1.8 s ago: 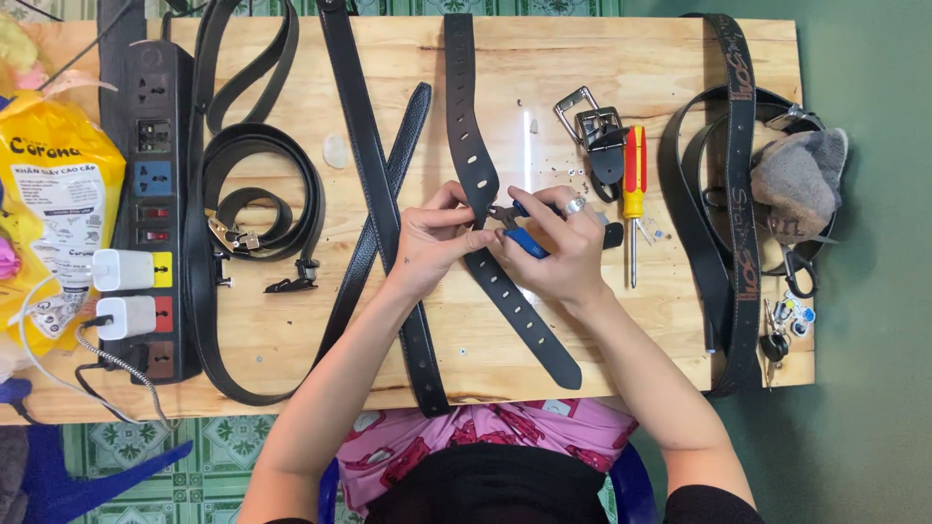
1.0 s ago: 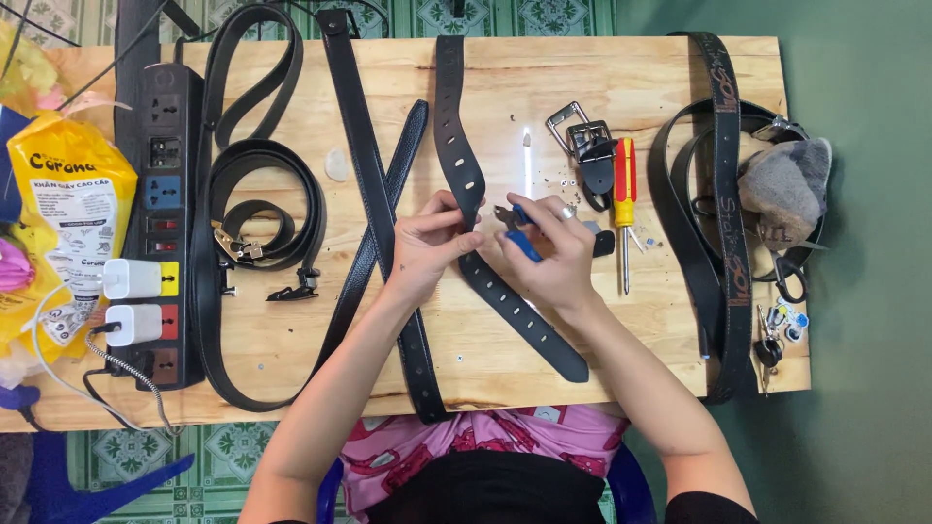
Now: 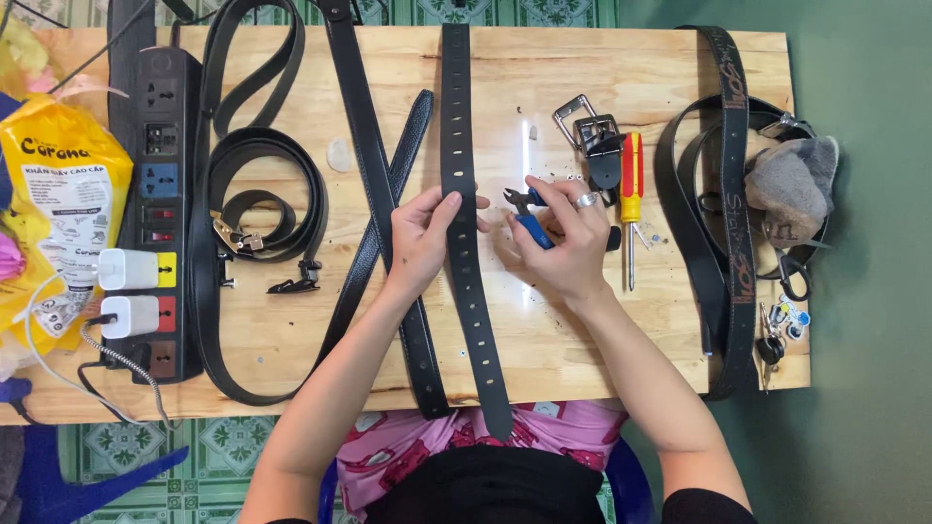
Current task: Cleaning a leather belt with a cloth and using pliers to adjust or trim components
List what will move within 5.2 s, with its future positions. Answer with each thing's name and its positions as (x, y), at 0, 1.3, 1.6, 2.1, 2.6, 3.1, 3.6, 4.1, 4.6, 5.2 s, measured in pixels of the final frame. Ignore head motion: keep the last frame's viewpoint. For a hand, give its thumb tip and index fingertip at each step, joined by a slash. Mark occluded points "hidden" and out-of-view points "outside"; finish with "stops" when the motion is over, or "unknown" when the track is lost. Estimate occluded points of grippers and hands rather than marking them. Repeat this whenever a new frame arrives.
black leather belt strap with oval holes: (462, 223) (452, 225) (452, 228) (444, 226) (441, 227) (439, 225) (448, 228) (462, 224) stops
blue-handled cutting pliers: (527, 213) (524, 221) (520, 221) (516, 221) stops
left hand: (458, 193)/(472, 195) (442, 199)/(466, 197) (449, 198)/(466, 201) (457, 199)/(460, 202) (461, 200)/(459, 203) (457, 198)/(458, 215) (462, 211)/(473, 208) (475, 213)/(483, 223) (483, 218)/(491, 236) (472, 217)/(477, 235)
right hand: (508, 215)/(526, 182) (503, 223)/(518, 186) (503, 221)/(516, 186) (501, 225)/(513, 188) (502, 223)/(514, 185) (499, 225)/(514, 187) (498, 226)/(511, 190) (497, 227)/(512, 192) stops

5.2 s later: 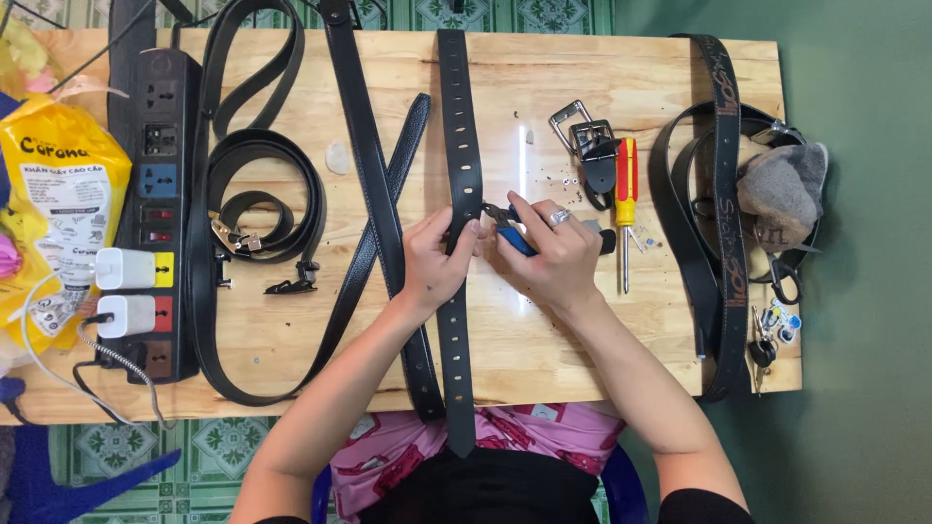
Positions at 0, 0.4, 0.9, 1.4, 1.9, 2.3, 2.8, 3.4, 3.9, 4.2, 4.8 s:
left hand: (470, 219)/(475, 236) (471, 216)/(487, 215) (478, 218)/(480, 236) (476, 216)/(484, 231) (476, 216)/(483, 231) (470, 212)/(482, 214) (450, 207)/(465, 213) (468, 220)/(479, 210) stops

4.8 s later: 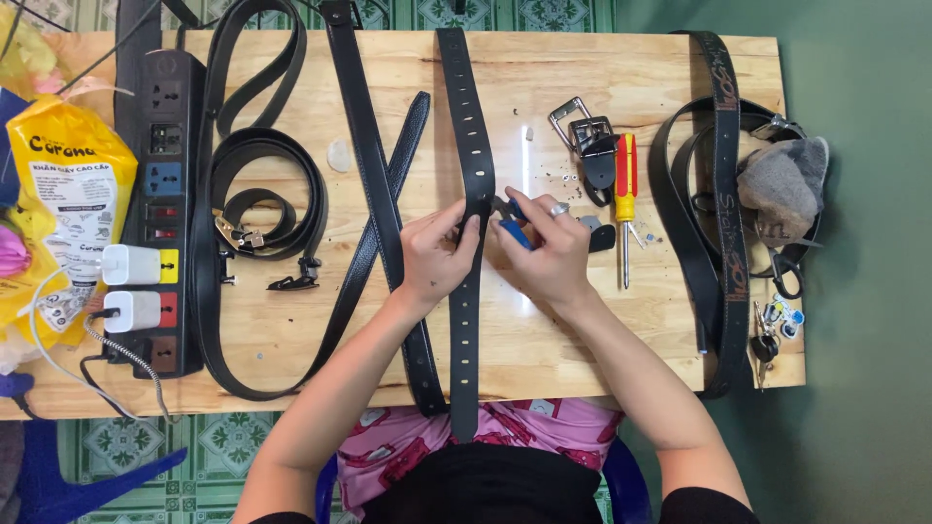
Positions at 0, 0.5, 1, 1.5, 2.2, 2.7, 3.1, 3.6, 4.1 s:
blue-handled cutting pliers: (513, 220) (508, 221) (509, 220) (506, 222) (504, 224) (497, 227) (503, 222) (495, 225) (492, 224)
right hand: (497, 221)/(507, 193) (495, 224)/(509, 189) (492, 224)/(504, 197) (492, 224)/(507, 191) (483, 224)/(500, 191) (485, 230)/(493, 194) (498, 228)/(493, 198) (486, 232)/(489, 197) (483, 229)/(481, 202)

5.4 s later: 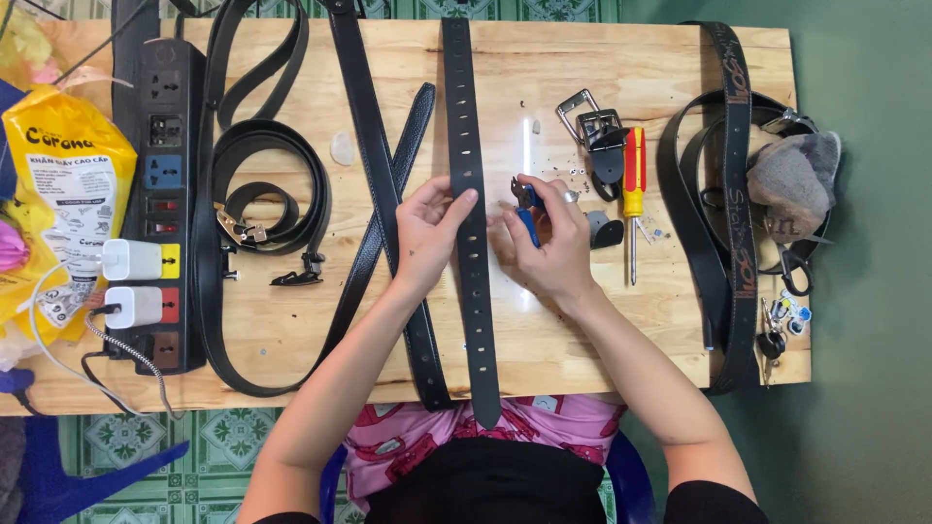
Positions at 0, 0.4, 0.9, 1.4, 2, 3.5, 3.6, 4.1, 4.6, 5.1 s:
left hand: (474, 196)/(471, 177) (479, 197)/(481, 177) (450, 185)/(462, 191) (438, 180)/(474, 182) (475, 194)/(487, 181) (483, 196)/(488, 184) (483, 195)/(488, 184) (480, 193)/(488, 184) (480, 192)/(490, 191) (479, 195)/(489, 191)

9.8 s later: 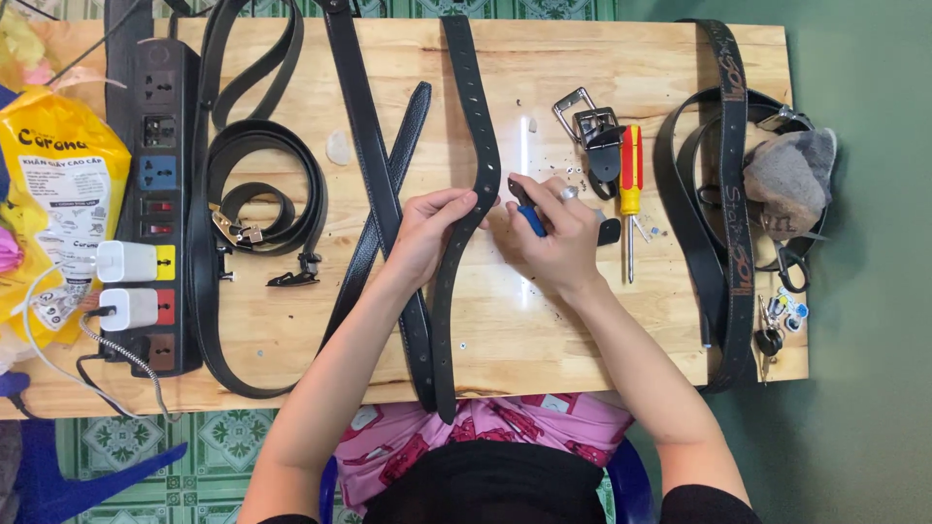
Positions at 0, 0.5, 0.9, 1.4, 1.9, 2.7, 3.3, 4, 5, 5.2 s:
left hand: (476, 192)/(487, 192) (486, 201)/(490, 198) (478, 198)/(486, 195) (482, 199)/(488, 193) (472, 195)/(482, 191) (477, 196)/(487, 192) (480, 200)/(486, 195) stops
right hand: (511, 203)/(514, 177) (510, 206)/(507, 183) (509, 204)/(510, 182) (510, 208)/(509, 187) (510, 208)/(509, 183) (504, 213)/(507, 188) (506, 216)/(505, 196) (510, 217)/(519, 181) (515, 214)/(519, 189) (514, 218)/(516, 192)

